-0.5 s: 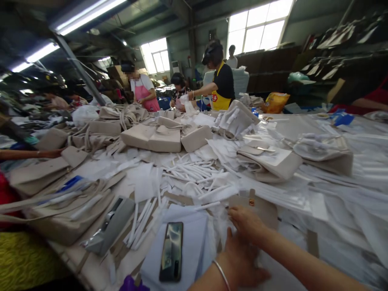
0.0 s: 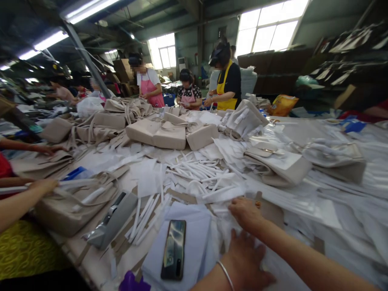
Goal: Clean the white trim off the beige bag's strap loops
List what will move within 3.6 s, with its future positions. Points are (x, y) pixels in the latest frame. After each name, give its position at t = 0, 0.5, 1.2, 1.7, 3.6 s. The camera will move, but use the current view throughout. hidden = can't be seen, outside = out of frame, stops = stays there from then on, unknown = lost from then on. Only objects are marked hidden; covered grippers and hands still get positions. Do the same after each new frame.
beige bag with flap and metal clasp: (270, 263) (270, 263) (270, 263) (270, 263) outside
white foam strip: hidden hidden (242, 191) (248, 226) hidden

